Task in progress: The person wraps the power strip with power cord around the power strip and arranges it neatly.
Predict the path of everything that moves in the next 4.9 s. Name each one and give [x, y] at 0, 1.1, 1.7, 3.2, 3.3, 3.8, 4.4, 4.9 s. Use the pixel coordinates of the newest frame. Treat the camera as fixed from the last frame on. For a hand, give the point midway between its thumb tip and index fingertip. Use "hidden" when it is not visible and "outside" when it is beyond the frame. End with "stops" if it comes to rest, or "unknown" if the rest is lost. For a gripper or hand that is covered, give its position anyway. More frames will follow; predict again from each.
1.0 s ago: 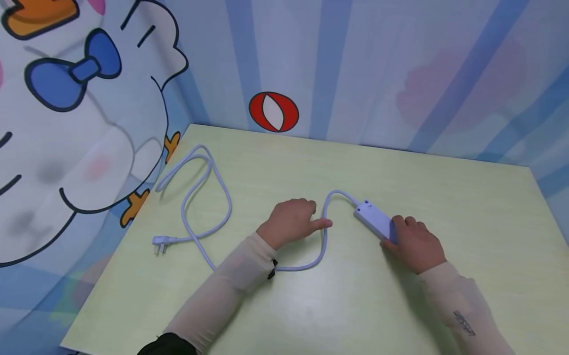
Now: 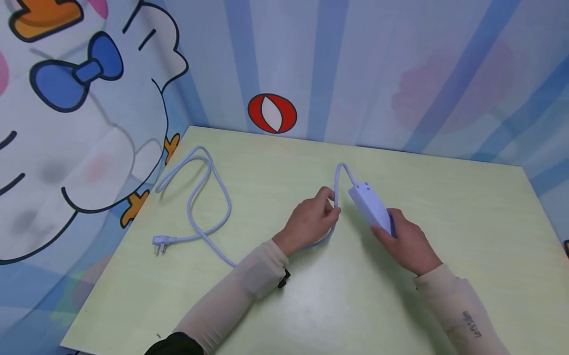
white power strip with cord: [374, 212] [370, 226] [369, 225] [382, 249] [382, 249] [393, 245] [395, 253] [375, 267]
left hand: [332, 204] [352, 196] [350, 195] [364, 214] [362, 214] [346, 224] [336, 229] [337, 230]
right hand: [371, 216] [357, 221] [358, 215] [352, 218] [354, 218] [369, 210] [374, 221] [350, 247]

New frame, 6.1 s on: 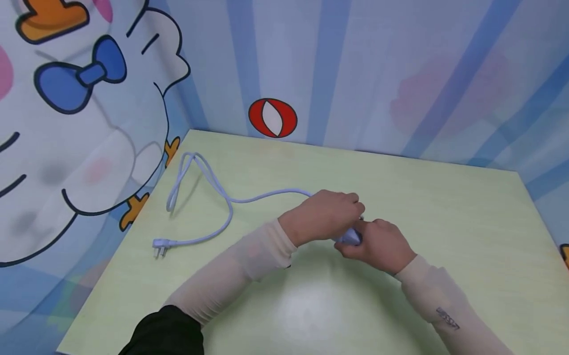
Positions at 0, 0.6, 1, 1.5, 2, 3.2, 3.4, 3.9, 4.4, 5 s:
white power strip with cord: [352, 236] [371, 205] [372, 209] [369, 221] [386, 212] [396, 217] [393, 223] [366, 244] [341, 266] [341, 252]
left hand: [344, 218] [358, 203] [360, 212] [354, 209] [352, 203] [328, 205] [326, 210] [327, 209] [323, 206] [322, 192]
right hand: [338, 238] [360, 211] [355, 200] [347, 197] [360, 185] [374, 179] [372, 186] [341, 220] [312, 243] [319, 235]

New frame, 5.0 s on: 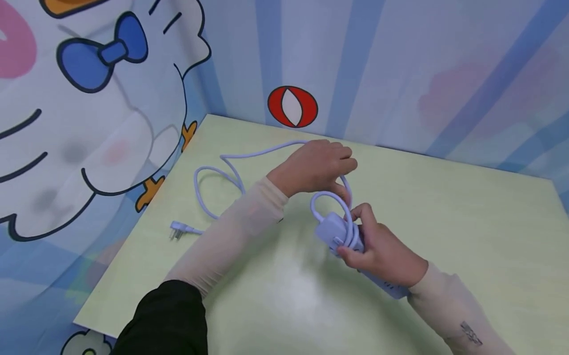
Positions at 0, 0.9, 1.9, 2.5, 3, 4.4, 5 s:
white power strip with cord: [357, 251] [357, 218] [367, 189] [378, 198] [381, 201] [388, 221] [372, 245]
left hand: [341, 188] [326, 175] [348, 198] [355, 194] [350, 196] [336, 212] [342, 208]
right hand: [336, 233] [342, 217] [352, 193] [356, 179] [358, 188] [367, 193] [351, 229]

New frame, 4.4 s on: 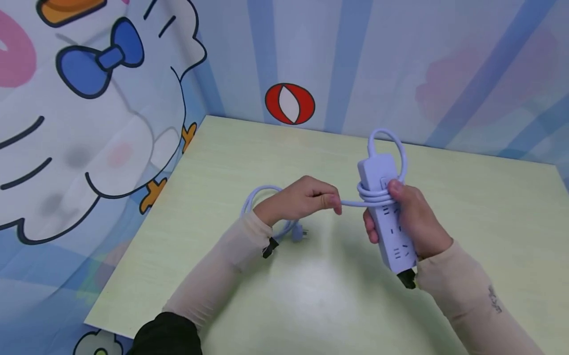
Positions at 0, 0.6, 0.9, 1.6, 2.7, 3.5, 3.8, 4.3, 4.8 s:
white power strip with cord: [387, 212] [372, 236] [362, 248] [345, 245] [341, 224] [357, 218] [366, 216] [372, 215] [377, 212]
left hand: [336, 205] [342, 201] [345, 196] [346, 194] [343, 179] [349, 190] [346, 194] [360, 194] [360, 191]
right hand: [364, 185] [349, 220] [335, 234] [322, 234] [328, 211] [340, 197] [350, 196] unknown

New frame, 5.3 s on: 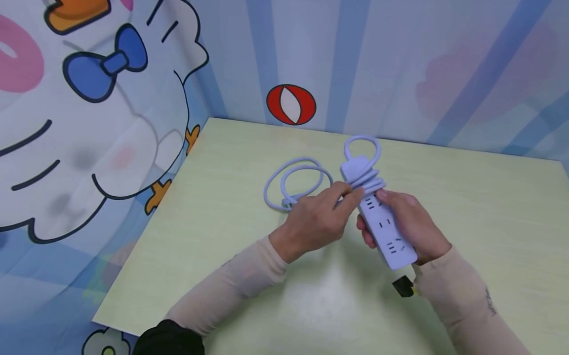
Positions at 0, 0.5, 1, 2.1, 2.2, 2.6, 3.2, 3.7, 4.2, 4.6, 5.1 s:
white power strip with cord: [379, 212] [394, 205] [381, 210] [367, 213] [365, 214] [354, 215] [359, 215] [356, 204] [358, 198] [366, 198] [374, 202]
left hand: [351, 194] [346, 200] [346, 202] [341, 204] [340, 204] [342, 200] [346, 189] [338, 182] [345, 184] [347, 184] [340, 186]
right hand: [359, 192] [376, 181] [365, 191] [358, 201] [356, 202] [344, 199] [347, 211] [345, 201] [354, 208] stops

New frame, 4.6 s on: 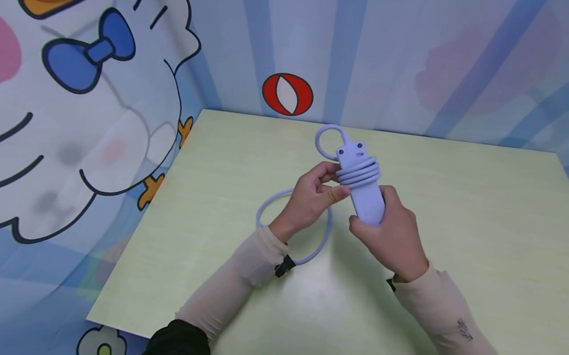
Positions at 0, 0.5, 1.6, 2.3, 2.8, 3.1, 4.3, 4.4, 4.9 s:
white power strip with cord: [365, 191] [373, 195] [379, 202] [379, 204] [371, 188] [376, 183] [386, 192] stops
left hand: [346, 178] [339, 180] [347, 184] [358, 181] [360, 167] [360, 168] [355, 171] [353, 171] [350, 175]
right hand: [355, 203] [356, 200] [359, 215] [367, 214] [358, 197] [367, 193] [365, 205] [365, 206] [365, 200]

